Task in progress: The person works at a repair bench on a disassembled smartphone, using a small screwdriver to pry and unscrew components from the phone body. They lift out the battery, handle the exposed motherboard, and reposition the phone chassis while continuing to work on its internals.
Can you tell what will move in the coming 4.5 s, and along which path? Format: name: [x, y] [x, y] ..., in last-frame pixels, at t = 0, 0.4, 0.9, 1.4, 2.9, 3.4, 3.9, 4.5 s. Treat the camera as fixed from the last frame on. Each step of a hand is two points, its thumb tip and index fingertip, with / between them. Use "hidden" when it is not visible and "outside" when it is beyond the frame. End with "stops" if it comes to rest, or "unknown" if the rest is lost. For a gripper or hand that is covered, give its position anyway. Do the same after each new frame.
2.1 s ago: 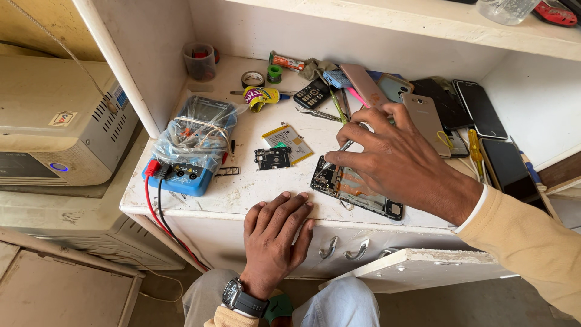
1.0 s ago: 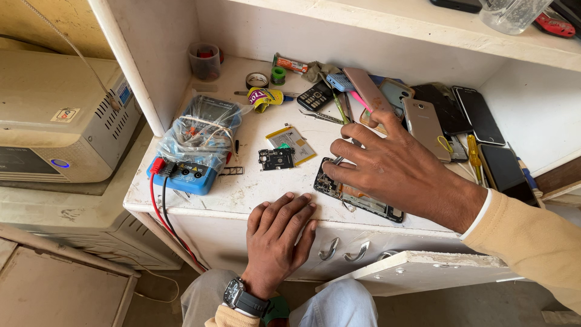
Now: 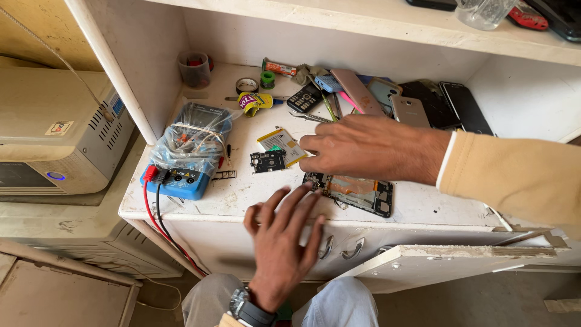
left hand: [321, 220]/[316, 195] [348, 227]/[339, 195] [347, 227]/[339, 197] [344, 226]/[337, 196] [339, 228]/[331, 198] stops
right hand: [332, 164]/[317, 159] [322, 166]/[311, 152] [319, 170]/[313, 155] [324, 174]/[308, 163] [323, 163]/[320, 161] [312, 160]/[313, 160] [323, 158]/[324, 159] [381, 132]/[376, 117]

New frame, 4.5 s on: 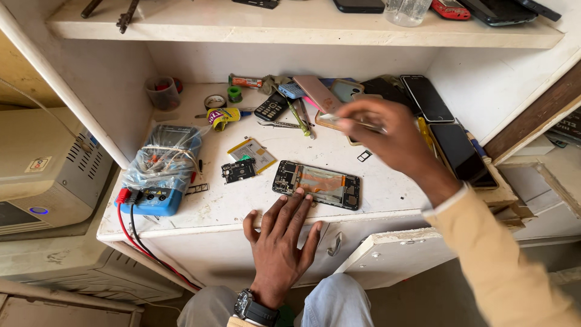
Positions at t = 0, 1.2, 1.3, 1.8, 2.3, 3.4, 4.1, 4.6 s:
small silver screwdriver: [350, 123] [416, 148] [415, 148] [418, 148] [419, 146] [419, 151] [413, 151] [397, 152]
opened smartphone chassis: [317, 184] [307, 191] [311, 187] [325, 181] [325, 180] [328, 186] stops
yellow-edged phone battery: [251, 155] [251, 155] [251, 155] [251, 155] [251, 155] [251, 155] [256, 147] [256, 139]
left hand: [317, 224]/[306, 195] [313, 224]/[298, 200] [314, 216]/[299, 196] [312, 188]/[295, 154] [317, 186]/[300, 179] [259, 172]/[228, 139] [258, 158]/[246, 131] [253, 144]/[241, 127]
right hand: [342, 129]/[337, 116] [407, 139]/[400, 152] [407, 139]/[399, 152] [407, 139]/[401, 153] [405, 139]/[400, 153] [403, 139]/[402, 155] [397, 141]/[397, 160] [379, 149]/[394, 135]

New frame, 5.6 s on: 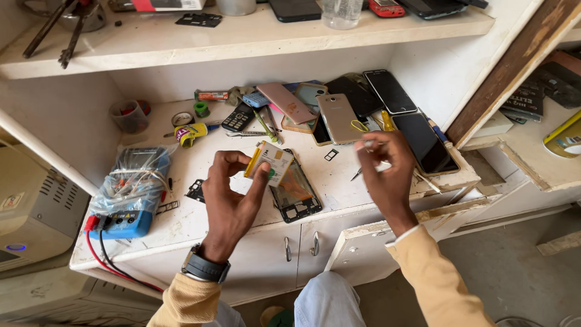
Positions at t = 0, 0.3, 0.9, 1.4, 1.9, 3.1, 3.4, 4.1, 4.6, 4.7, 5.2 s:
opened smartphone chassis: [292, 189] [292, 189] [292, 189] [291, 185] [291, 178] [266, 155] stops
yellow-edged phone battery: [269, 163] [286, 166] [303, 170] [334, 154] [331, 154] [273, 156] [275, 156] [275, 157] stops
left hand: [266, 166]/[246, 162] [278, 163]/[263, 165] [283, 167]/[277, 161] [291, 184]/[259, 163] [286, 167]/[268, 144] [266, 161]/[257, 131] [266, 164]/[258, 131] [266, 164]/[257, 132] [263, 151]/[256, 134] [262, 147]/[255, 135] [258, 146]/[256, 134]
right hand: [351, 151]/[359, 135] [299, 198]/[305, 155] [306, 194]/[320, 150] [323, 176]/[345, 142] [318, 176]/[344, 143] [284, 165]/[284, 155] [288, 164]/[290, 153] [288, 164]/[293, 150] [284, 170]/[284, 151] [285, 170]/[285, 146] [286, 176]/[290, 131]

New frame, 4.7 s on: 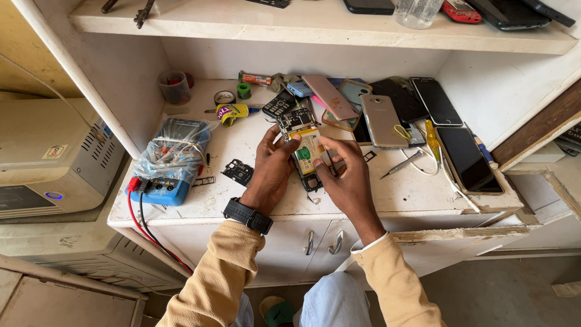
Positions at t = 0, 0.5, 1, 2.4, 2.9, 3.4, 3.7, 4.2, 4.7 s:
opened smartphone chassis: [306, 150] [308, 148] [311, 147] [315, 143] [317, 144] [317, 144] [319, 144] [299, 134] [192, 139]
yellow-edged phone battery: [309, 151] [311, 153] [312, 153] [317, 152] [319, 152] [319, 152] [320, 152] [304, 140] [208, 146]
black motherboard cover plate: [238, 172] [238, 172] [238, 172] [238, 172] [238, 172] [238, 172] [238, 172] [238, 172] [249, 177]
left hand: [296, 138]/[290, 124] [293, 136]/[292, 123] [299, 132]/[296, 117] [320, 141]/[306, 101] [323, 142]/[309, 100] [321, 142]/[307, 102] [323, 143]/[309, 104] [304, 132]/[280, 95] [191, 148]/[136, 137]
right hand: [316, 164]/[320, 140] [316, 170]/[328, 126] [316, 171]/[328, 130] [339, 133]/[339, 118] [333, 127]/[341, 97] [334, 127]/[336, 105] [333, 129]/[333, 120] [350, 133]/[351, 121] [261, 213]/[260, 188]

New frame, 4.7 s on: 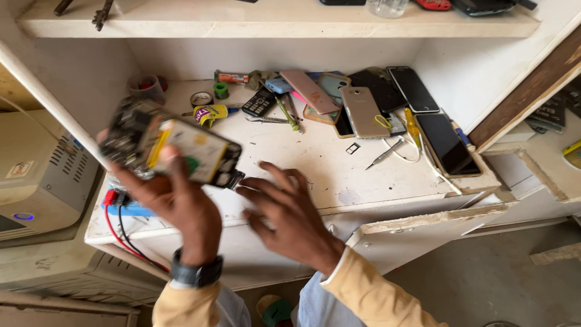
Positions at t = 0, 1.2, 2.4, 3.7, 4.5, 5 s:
opened smartphone chassis: [171, 145] [259, 143] [269, 138] [270, 138] [273, 140] [277, 143]
yellow-edged phone battery: [188, 151] [262, 148] [271, 143] [272, 144] [272, 146] [276, 149]
black motherboard cover plate: [234, 180] [305, 118] [296, 121] [300, 119] [271, 108] [273, 111]
left hand: [171, 154]/[109, 148] [258, 133]/[237, 97] [264, 122]/[255, 91] [265, 124]/[257, 92] [264, 126]/[258, 93] [265, 130]/[263, 92]
right hand: [250, 215]/[247, 190] [316, 117]/[313, 111] [303, 122]/[304, 113] [308, 124]/[309, 116] [284, 118]/[284, 106] [279, 125]/[284, 107]

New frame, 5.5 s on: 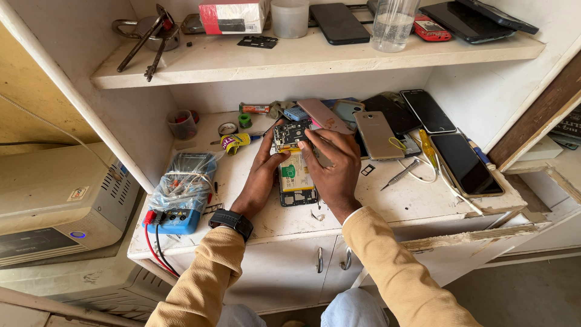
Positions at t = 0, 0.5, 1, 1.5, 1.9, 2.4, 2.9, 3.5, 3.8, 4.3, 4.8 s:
opened smartphone chassis: [296, 165] [296, 165] [295, 166] [295, 166] [296, 168] [297, 168] [299, 171] [302, 174] stops
yellow-edged phone battery: [296, 171] [295, 171] [294, 172] [294, 172] [295, 173] [297, 174] [300, 178] [302, 181] stops
black motherboard cover plate: [291, 135] [292, 135] [291, 136] [290, 136] [290, 138] [294, 138] [296, 142] [302, 146] stops
left hand: [284, 155]/[281, 120] [284, 153]/[281, 118] [284, 146]/[283, 121] [283, 146]/[285, 122] [281, 145]/[287, 126] [279, 143]/[287, 132] [278, 142]/[290, 138] [283, 146]/[297, 140] [286, 148]/[301, 140] stops
right hand: [302, 145]/[307, 130] [297, 149]/[303, 135] [296, 150]/[301, 142] [299, 145]/[301, 122] [304, 146]/[300, 122] [303, 139]/[307, 118] [308, 141]/[307, 127] [308, 139]/[302, 139] [312, 138]/[309, 145] [313, 138]/[309, 145] [312, 139]/[306, 140]

